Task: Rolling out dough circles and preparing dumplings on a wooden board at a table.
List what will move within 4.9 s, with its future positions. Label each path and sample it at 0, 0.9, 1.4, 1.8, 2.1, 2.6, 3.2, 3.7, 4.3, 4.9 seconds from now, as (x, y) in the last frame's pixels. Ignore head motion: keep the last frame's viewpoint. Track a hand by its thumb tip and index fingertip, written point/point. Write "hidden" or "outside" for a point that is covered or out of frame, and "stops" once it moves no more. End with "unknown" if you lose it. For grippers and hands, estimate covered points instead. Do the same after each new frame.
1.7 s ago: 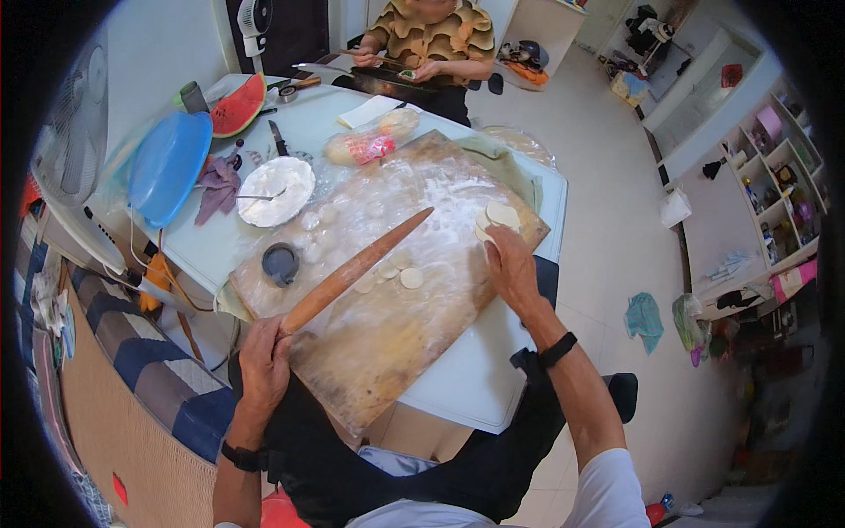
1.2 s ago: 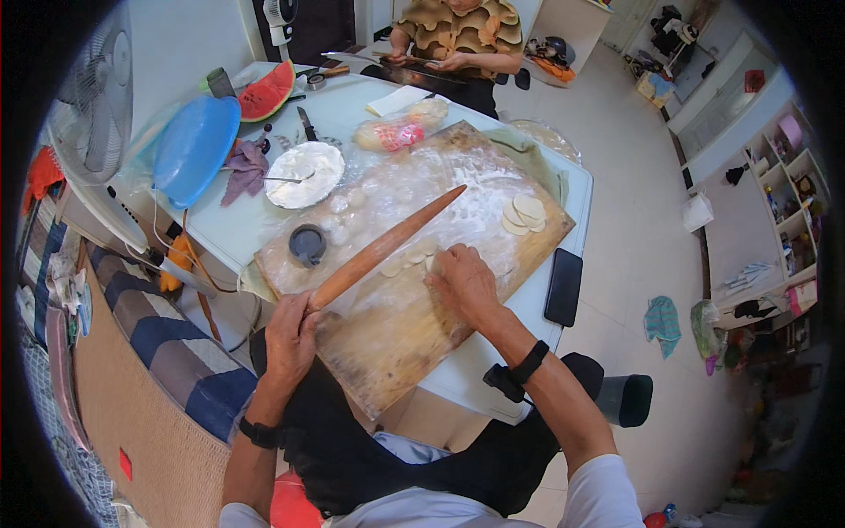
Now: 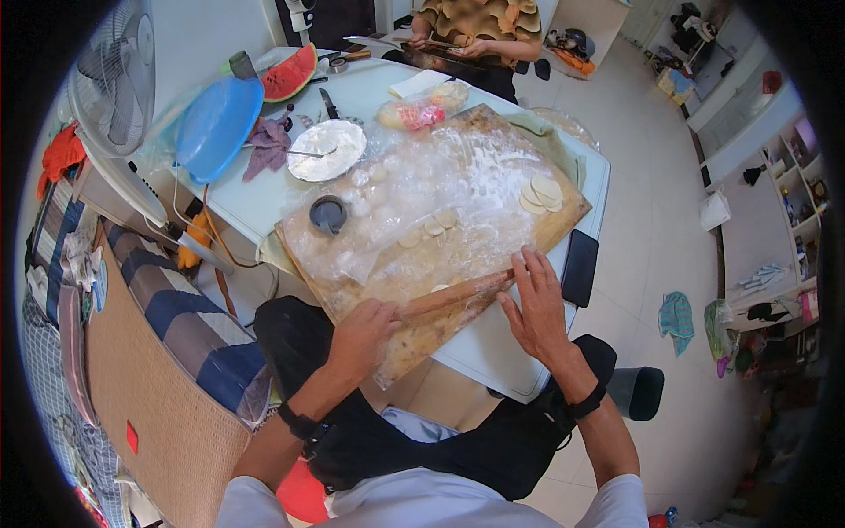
tapered wooden rolling pin: (449, 294) (442, 302) (440, 287) (439, 276) (447, 303) (443, 287) (447, 305) (447, 295) (446, 300) (443, 281)
left hand: (392, 327)/(392, 308) (396, 334)/(383, 285) (401, 324)/(381, 271) (402, 311)/(379, 260) (405, 348)/(387, 295) (407, 329)/(387, 274) (405, 343)/(387, 288) (409, 342)/(390, 286) (407, 328)/(388, 275) (404, 306)/(380, 258)
right hand: (502, 297)/(516, 259) (477, 315)/(500, 267) (477, 300)/(502, 248) (477, 282)/(500, 234) (481, 322)/(505, 269) (480, 306)/(503, 254) (479, 314)/(501, 260) (481, 323)/(503, 269) (481, 319)/(505, 265) (475, 298)/(501, 244)

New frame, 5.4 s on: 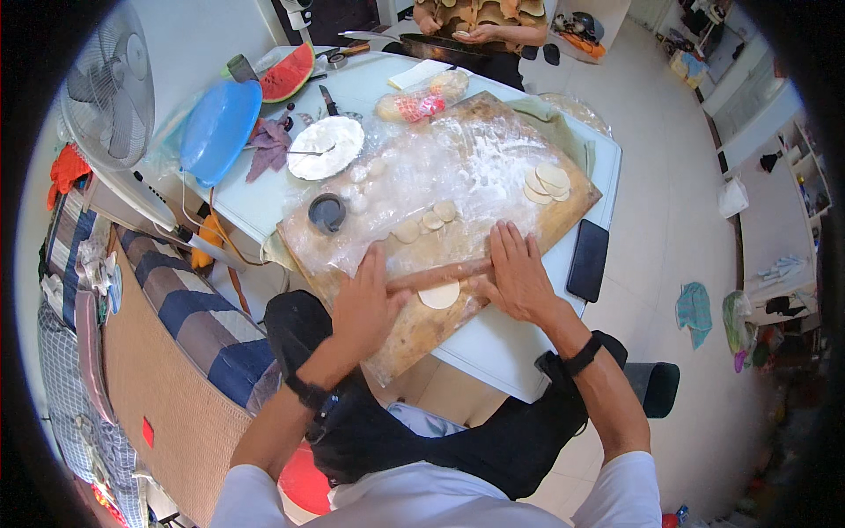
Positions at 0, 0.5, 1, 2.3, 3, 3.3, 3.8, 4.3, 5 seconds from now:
tapered wooden rolling pin: (440, 275) (442, 298) (446, 300) (391, 212) (393, 214) (382, 211) stops
round dough wrapper: (438, 292) (432, 284) (437, 284) (421, 328) (558, 175) (548, 180) stops
round dough wrapper: (445, 211) (445, 211) (445, 211) (445, 211) (445, 211) (445, 211) (445, 211) (454, 240) hidden
left hand: (401, 304)/(375, 258) (402, 341)/(384, 290) (403, 338)/(391, 291) (326, 285)/(324, 255) (335, 289)/(332, 259) (333, 289)/(326, 261) (334, 287)/(327, 259) stops
right hand: (474, 286)/(498, 234) (478, 319)/(499, 261) (484, 324)/(505, 267) (427, 357)/(416, 323) (556, 188)/(558, 159) (480, 227)/(477, 204) (473, 230)/(466, 216) (459, 256)/(459, 247) (443, 275)/(460, 267)

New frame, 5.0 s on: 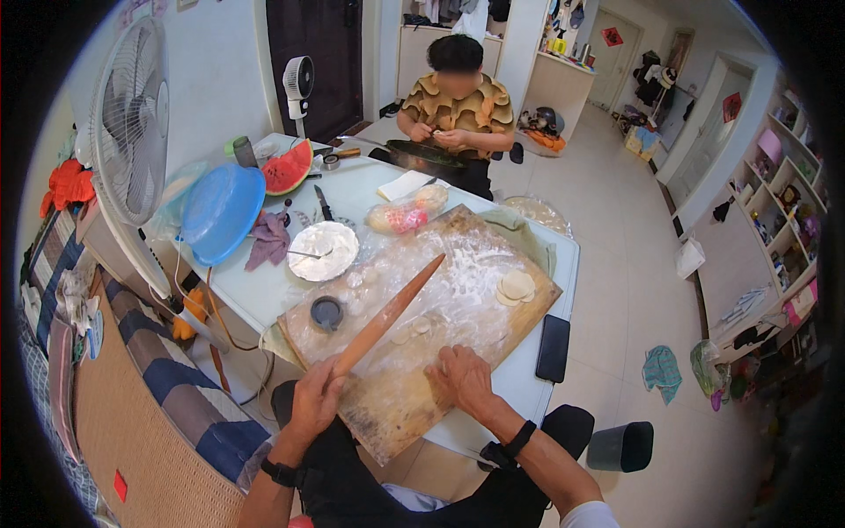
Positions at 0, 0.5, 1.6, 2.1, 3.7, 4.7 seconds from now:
tapered wooden rolling pin: (384, 318) (384, 319) (383, 318) (394, 319) (439, 372) (442, 366)
left hand: (342, 379)/(339, 355) (342, 380)/(339, 355) (342, 379)/(339, 355) (341, 379)/(341, 354) (404, 410)/(389, 363) (411, 401)/(393, 351)
right hand: (430, 370)/(445, 363) (429, 375)/(446, 365) (422, 378)/(437, 355) (407, 362)/(433, 325) (469, 390)/(492, 344) (471, 383)/(495, 337)

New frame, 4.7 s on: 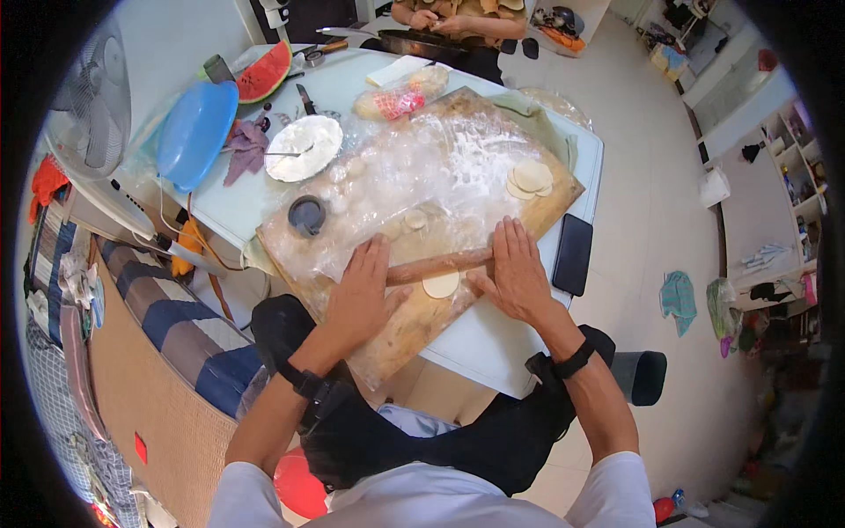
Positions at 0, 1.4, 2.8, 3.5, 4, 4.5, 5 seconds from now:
tapered wooden rolling pin: (440, 265) (443, 287) (439, 263) (411, 238) (377, 213) stops
round dough wrapper: (441, 281) (430, 273) (435, 274) (420, 278) (415, 317) (451, 293) (530, 169)
left hand: (405, 308)/(382, 250) (407, 342)/(384, 289) (397, 288)/(387, 248) (350, 304)/(347, 267) (315, 290)/(310, 253) stops
right hand: (474, 286)/(502, 232) (477, 303)/(499, 247) (471, 273)/(493, 224) (414, 309)/(428, 261) (421, 350)/(416, 304) (462, 289)/(457, 283) (502, 205)/(501, 181)

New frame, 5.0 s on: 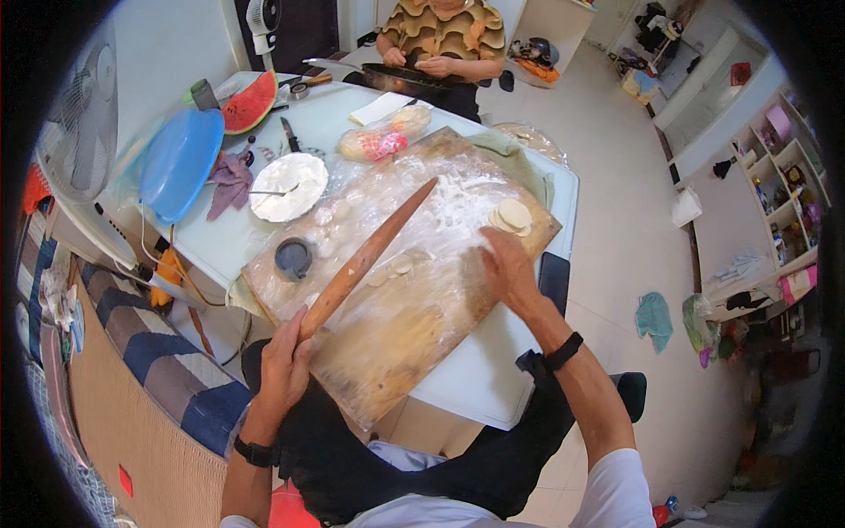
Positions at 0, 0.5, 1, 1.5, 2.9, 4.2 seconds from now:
tapered wooden rolling pin: (366, 259) (366, 257) (379, 270) (420, 326) (422, 317) (433, 330)
round dough wrapper: (401, 265) (404, 271) (401, 331) hidden (422, 329) (421, 323)
left hand: (308, 340)/(303, 306) (313, 339)/(308, 306) (318, 341)/(313, 308) (361, 364)/(365, 338) (385, 360)/(363, 309) (396, 374)/(375, 319)
right hand: (488, 249)/(486, 227) (417, 284)/(410, 272) (412, 342)/(403, 327) (478, 330)/(483, 294) (460, 336)/(481, 282) (463, 345)/(487, 292)

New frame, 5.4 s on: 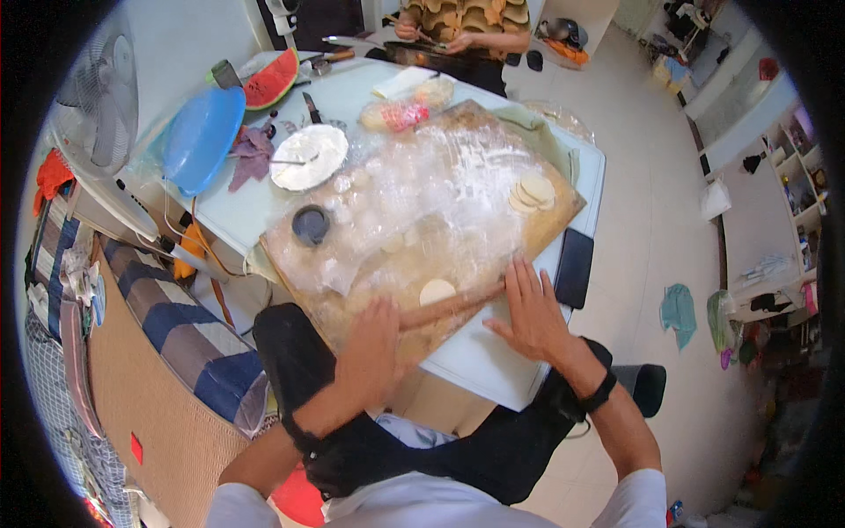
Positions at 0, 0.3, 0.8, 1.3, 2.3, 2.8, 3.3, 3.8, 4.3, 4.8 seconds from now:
tapered wooden rolling pin: (449, 305) (449, 302) (444, 297) (445, 282) (443, 273) (411, 244) (391, 239) (383, 233) (387, 223) (386, 223)
round dough wrapper: (437, 293) (436, 293) (437, 294) (439, 297) (440, 298) (423, 314) (409, 349) (555, 179) (538, 192) (538, 192)
left hand: (408, 354)/(388, 300) (411, 352)/(391, 298) (405, 335)/(385, 278) (408, 316)/(385, 261) (382, 311)/(386, 289) (342, 302)/(346, 277) (318, 296)/(321, 269) (312, 292)/(313, 268) stops
right hand: (487, 314)/(510, 262) (485, 311)/(509, 261) (484, 304)/(506, 253) (484, 295)/(507, 245) (484, 306)/(510, 255) (414, 367)/(424, 309) (428, 364)/(415, 343) (553, 198)/(552, 188) (416, 257)/(414, 245) (396, 268)/(397, 259)

